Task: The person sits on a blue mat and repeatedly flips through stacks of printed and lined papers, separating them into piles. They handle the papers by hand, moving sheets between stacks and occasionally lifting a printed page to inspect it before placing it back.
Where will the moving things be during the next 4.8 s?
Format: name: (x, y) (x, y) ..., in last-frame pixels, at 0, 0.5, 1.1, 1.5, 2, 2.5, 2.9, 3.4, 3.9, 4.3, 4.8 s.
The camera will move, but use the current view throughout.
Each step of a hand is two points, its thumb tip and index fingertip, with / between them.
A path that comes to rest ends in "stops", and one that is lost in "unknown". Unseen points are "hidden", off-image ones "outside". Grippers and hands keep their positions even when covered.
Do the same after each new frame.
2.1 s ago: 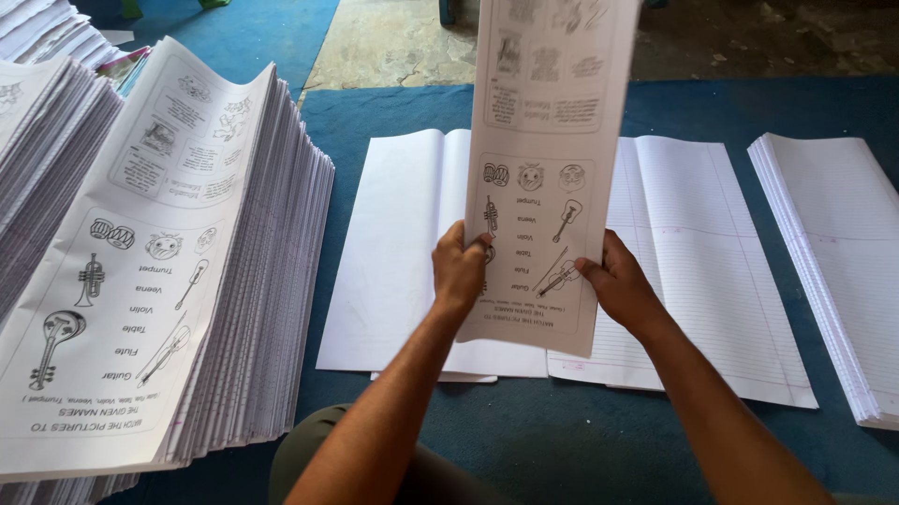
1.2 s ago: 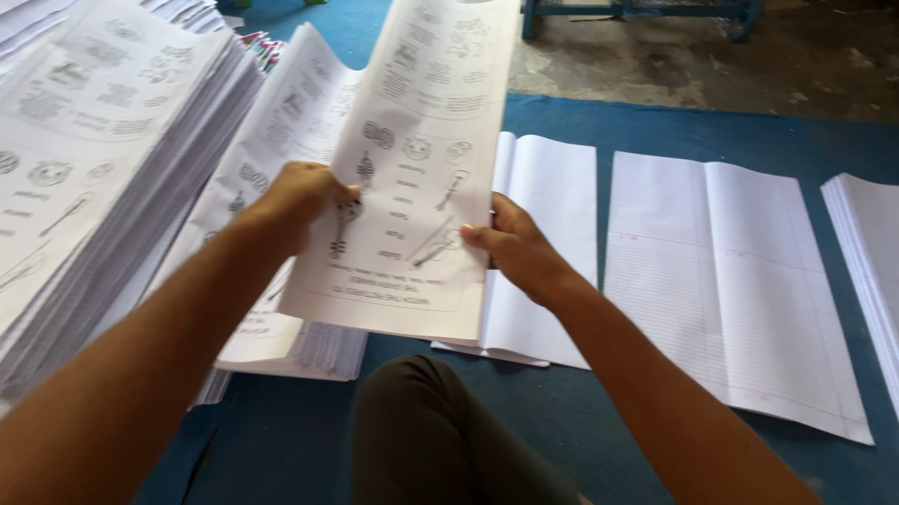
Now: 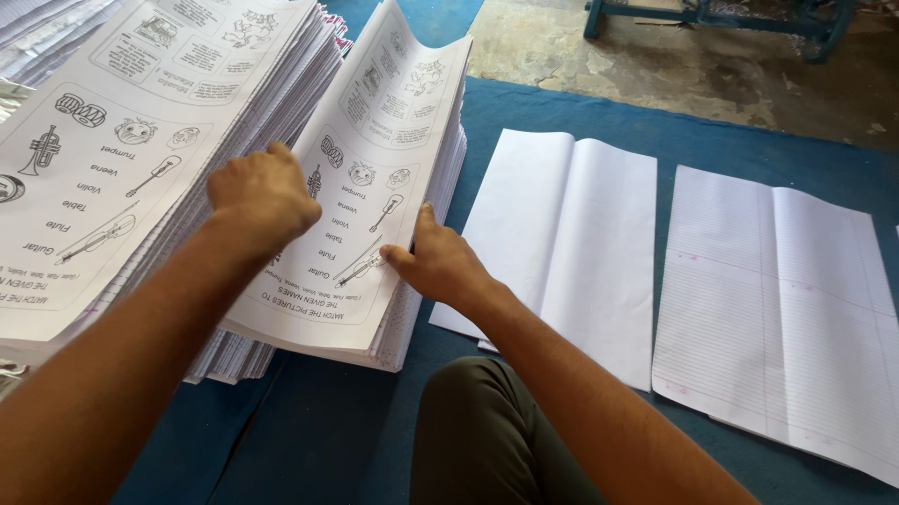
folded booklet with printed instrument pictures: (358, 168) (346, 172) (349, 165) (347, 168) (337, 157) stops
left hand: (302, 207)/(271, 177) (287, 183)/(268, 194) (273, 188)/(245, 190) (286, 189)/(250, 142) (347, 184)/(326, 148) (495, 203)/(487, 176) (564, 291)/(561, 276) (573, 358)/(567, 352) (574, 369)/(574, 361) (580, 375)/(583, 355) (582, 363)/(578, 356)
right hand: (386, 252)/(433, 209) (374, 244)/(431, 198) (364, 251)/(417, 205) (365, 239)/(419, 205) (410, 218)/(458, 198) (522, 246)/(564, 230) (616, 338)/(634, 334) (608, 383)/(625, 376) (597, 370)/(602, 380) (601, 384)/(602, 388) (605, 378)/(614, 389)

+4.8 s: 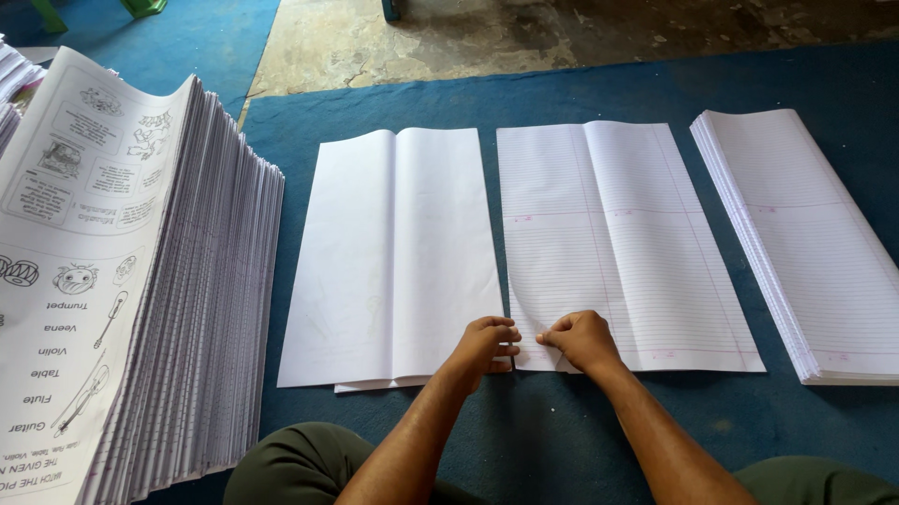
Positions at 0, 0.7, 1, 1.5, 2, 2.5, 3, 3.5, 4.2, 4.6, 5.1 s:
folded bundle of lined pages: (801, 234) (801, 234) (801, 234) (801, 234) (803, 227) (804, 225) (803, 227) (801, 231) (803, 237) (802, 233) (756, 195)
left hand: (511, 332)/(509, 325) (509, 319)/(506, 326) (504, 324)/(501, 332) (489, 329)/(485, 338) (484, 334)/(478, 343) (487, 330)/(481, 339) (488, 328)/(483, 338) stops
right hand: (537, 337)/(549, 343) (554, 307)/(562, 312) (640, 290)/(650, 291) (736, 300)/(761, 304) (752, 321)/(768, 315) (754, 302)/(770, 314) (756, 314)/(764, 317) (752, 298)/(770, 311) (745, 307)/(769, 296) (782, 286)/(792, 283) (786, 229)/(795, 215)

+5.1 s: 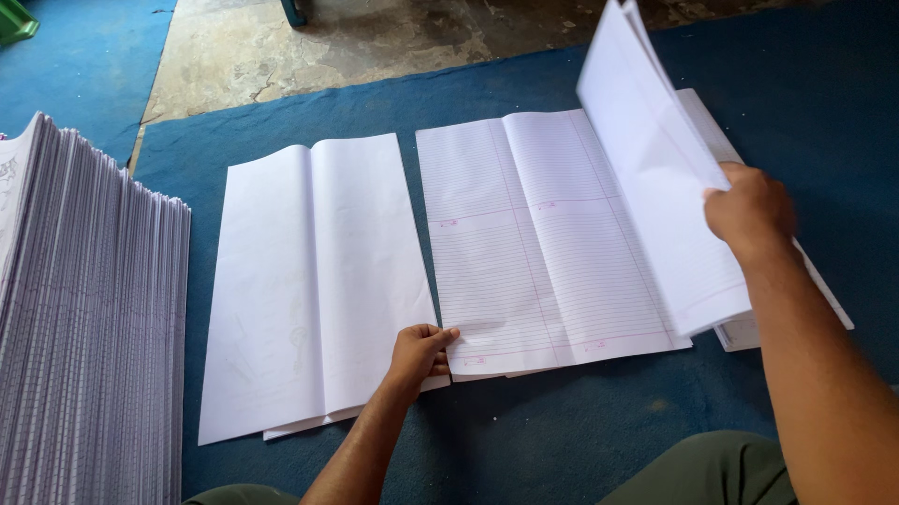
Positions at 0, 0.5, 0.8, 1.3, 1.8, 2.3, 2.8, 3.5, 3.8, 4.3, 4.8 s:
large lined sheet with centre fold: (537, 236) (524, 239) (528, 237) (529, 237) (529, 236) (520, 238) (553, 216) (572, 231) (571, 231) (576, 227) (575, 224)
folded bundle of lined pages: (663, 182) (591, 200) (596, 215) (597, 218) (596, 220) (592, 224) (621, 238) hidden hidden hidden hidden
left hand: (454, 330)/(451, 340) (453, 330)/(450, 339) (453, 328)/(450, 338) (452, 329)/(450, 339) (451, 327)/(448, 338) (472, 296)/(472, 306) (591, 266)/(591, 280) (613, 284)/(605, 292) (544, 302)/(536, 289) (547, 304)/(546, 307) (564, 304)/(555, 305)
right hand: (714, 198)/(720, 183) (639, 213)/(641, 202) (644, 237)/(648, 228) (647, 244)/(653, 233) (647, 247)/(653, 239) (641, 253)/(656, 239) (636, 254)/(648, 244) (614, 257)/(639, 253) (625, 263)/(646, 245) (623, 260)/(646, 248) (611, 265)/(632, 260)

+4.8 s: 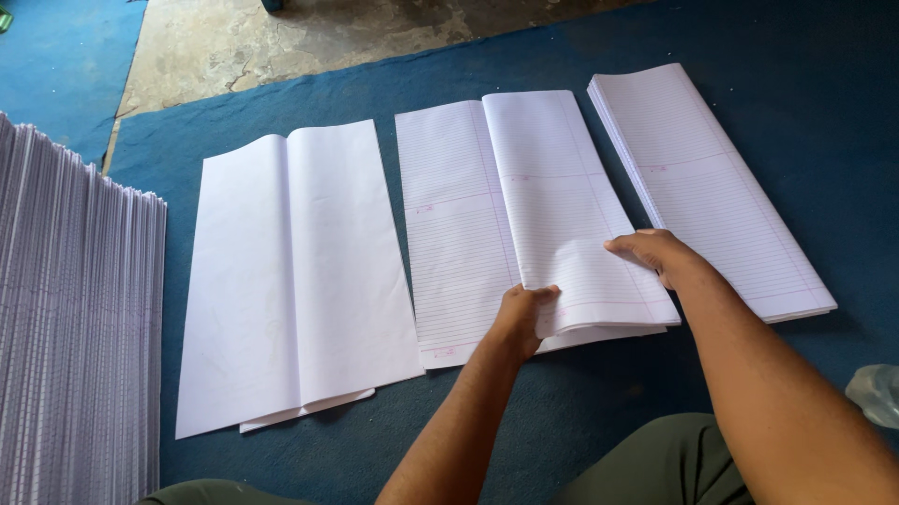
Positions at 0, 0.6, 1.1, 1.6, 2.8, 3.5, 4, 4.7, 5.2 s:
large lined sheet with centre fold: (567, 208) (565, 201) (533, 190) (492, 202) (512, 221) stops
left hand: (556, 288)/(548, 290) (541, 284)/(538, 285) (453, 283)/(456, 288) (303, 304)/(303, 307) (286, 359)/(249, 356) (285, 357)/(233, 357) (287, 357)/(246, 356) (276, 339)/(251, 329) (286, 331)/(250, 304)
right hand: (604, 248)/(626, 242) (609, 239)/(624, 226) (582, 224)/(580, 212) (536, 246)/(534, 236) (554, 269)/(555, 260) stops

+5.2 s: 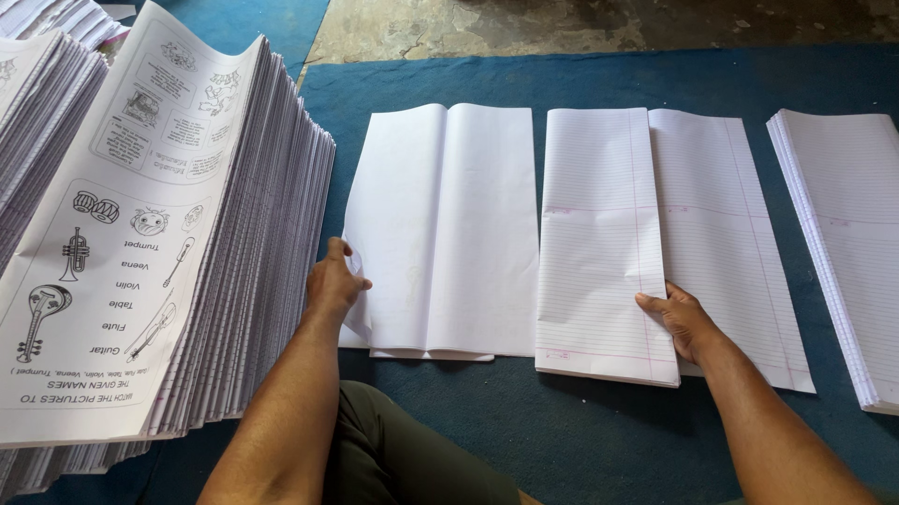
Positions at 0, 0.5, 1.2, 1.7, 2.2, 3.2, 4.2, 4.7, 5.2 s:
large lined sheet with centre fold: (603, 237) (604, 237) (603, 231) (550, 206) (537, 218) hidden hidden hidden hidden
white cover sheet with pictures printed on one side: (438, 222) (438, 223) (440, 223) (438, 226) (471, 211) (506, 219) (509, 211) stops
left hand: (370, 283)/(346, 250) (355, 280)/(344, 283) (389, 250)/(375, 247) (428, 238)/(422, 229) (485, 253)/(478, 253) (448, 277)/(450, 288) (466, 260)/(466, 271) (457, 251)/(459, 261) (464, 256)/(466, 266)
right hand: (635, 296)/(638, 289) (636, 296)/(637, 289) (638, 285)/(639, 275) (589, 255)/(587, 245) (548, 262)/(544, 253) (549, 268)/(551, 245) (550, 253)/(545, 246) (556, 248)/(546, 257) (553, 233)/(559, 240)

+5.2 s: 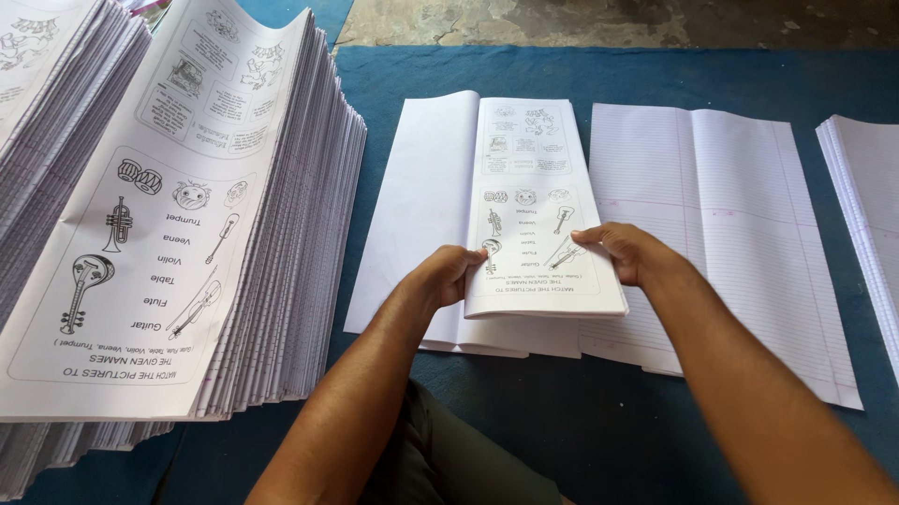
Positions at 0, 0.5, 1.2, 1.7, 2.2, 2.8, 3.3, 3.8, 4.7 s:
white cover sheet with pictures printed on one side: (535, 203) (546, 187) (576, 143) (616, 119) (618, 112) (621, 114) (626, 113) (622, 115) (616, 119)
left hand: (480, 250)/(481, 260) (482, 246)/(488, 256) (513, 194)/(519, 185) (526, 195)/(533, 181) (526, 187)/(525, 165) (529, 203)/(539, 202) (537, 203)/(537, 186) (533, 210)/(542, 206) (527, 224)/(525, 206)
right hand: (573, 232)/(578, 239) (591, 226)/(589, 200) (619, 228)/(628, 208) (641, 210)/(646, 192) (647, 212)/(661, 173) (639, 206)/(651, 185) (642, 204)/(663, 169) (631, 218)/(647, 185) (621, 233)/(648, 189)

